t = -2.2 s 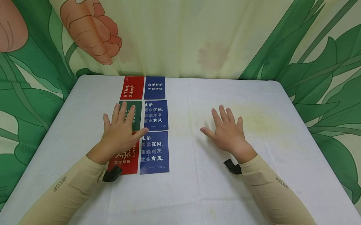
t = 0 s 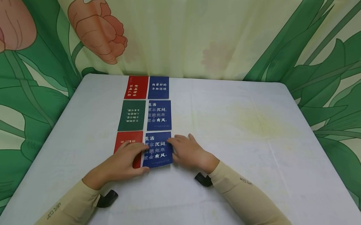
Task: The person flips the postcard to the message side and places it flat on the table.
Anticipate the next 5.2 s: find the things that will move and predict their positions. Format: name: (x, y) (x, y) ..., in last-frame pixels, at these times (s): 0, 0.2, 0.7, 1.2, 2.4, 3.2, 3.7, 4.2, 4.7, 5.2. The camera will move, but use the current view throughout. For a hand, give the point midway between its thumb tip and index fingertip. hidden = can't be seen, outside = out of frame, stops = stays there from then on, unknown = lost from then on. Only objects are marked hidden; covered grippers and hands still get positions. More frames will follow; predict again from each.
blue postcard with white back: (158, 149) (158, 149) (158, 147) (157, 137) (157, 148) (157, 150) stops
left hand: (150, 160) (149, 157) (147, 149) (141, 135) (146, 150) (148, 154) (148, 155) (149, 137) (155, 122) (156, 124)
right hand: (169, 147) (170, 146) (173, 144) (174, 136) (169, 148) (168, 148) (168, 149) (173, 132) (169, 123) (168, 123)

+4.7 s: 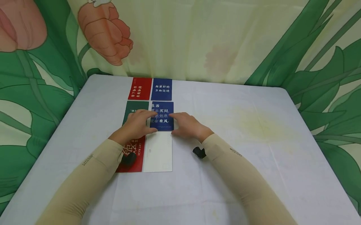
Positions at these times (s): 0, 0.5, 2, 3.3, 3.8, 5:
blue postcard with white back: (162, 116) (162, 116) (162, 112) (161, 106) (161, 107) (161, 113)
left hand: (158, 123) (159, 124) (155, 116) (151, 104) (152, 105) (153, 112)
right hand: (172, 124) (171, 124) (175, 114) (176, 104) (174, 104) (172, 113)

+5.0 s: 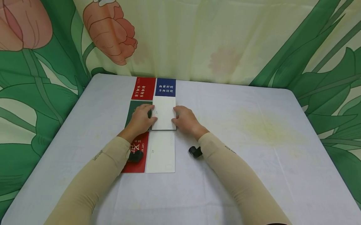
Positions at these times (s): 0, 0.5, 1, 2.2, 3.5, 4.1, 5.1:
left hand: (156, 112) (156, 116) (156, 117) (156, 117) (160, 93) (161, 97) (160, 97)
right hand: (175, 113) (174, 116) (174, 118) (173, 119) (175, 94) stops

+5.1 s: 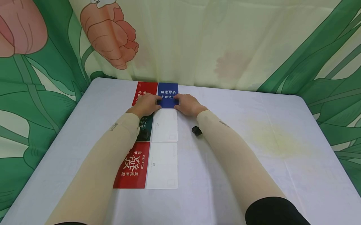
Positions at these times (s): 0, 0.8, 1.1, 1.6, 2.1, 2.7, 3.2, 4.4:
blue postcard with two text lines: (168, 95) (168, 94) (168, 94) (168, 94) (168, 93) (168, 94) (167, 93) (167, 88)
left hand: (162, 103) (163, 104) (163, 103) (163, 102) (163, 101) (161, 98) (157, 90) (161, 86)
right hand: (176, 102) (176, 102) (176, 101) (179, 100) (179, 96) (182, 91) (180, 89) (180, 86)

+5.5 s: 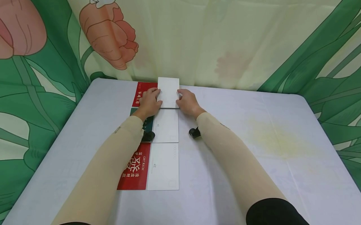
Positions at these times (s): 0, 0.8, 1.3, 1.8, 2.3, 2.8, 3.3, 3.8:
left hand: (163, 96) (163, 98) (163, 100) (162, 101) (162, 102) (162, 96) (149, 107) (138, 137)
right hand: (180, 94) (180, 96) (179, 98) (179, 98) (178, 98) (180, 94) (176, 104) (156, 142)

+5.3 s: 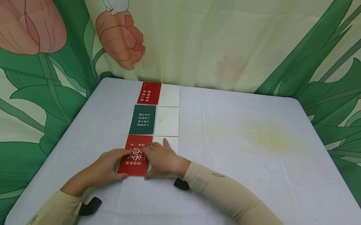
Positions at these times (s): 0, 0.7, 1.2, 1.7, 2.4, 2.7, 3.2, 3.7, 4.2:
red postcard with large character: (135, 154) (136, 152) (135, 150) (133, 148) (129, 146) (131, 140) (131, 137) (131, 142) (133, 145)
left hand: (132, 166) (130, 163) (127, 159) (123, 154) (123, 147) (117, 143) (115, 140) (120, 141) (123, 145)
right hand: (144, 164) (143, 159) (146, 156) (146, 155) (144, 145) (146, 140) (145, 138) (144, 142) (146, 145)

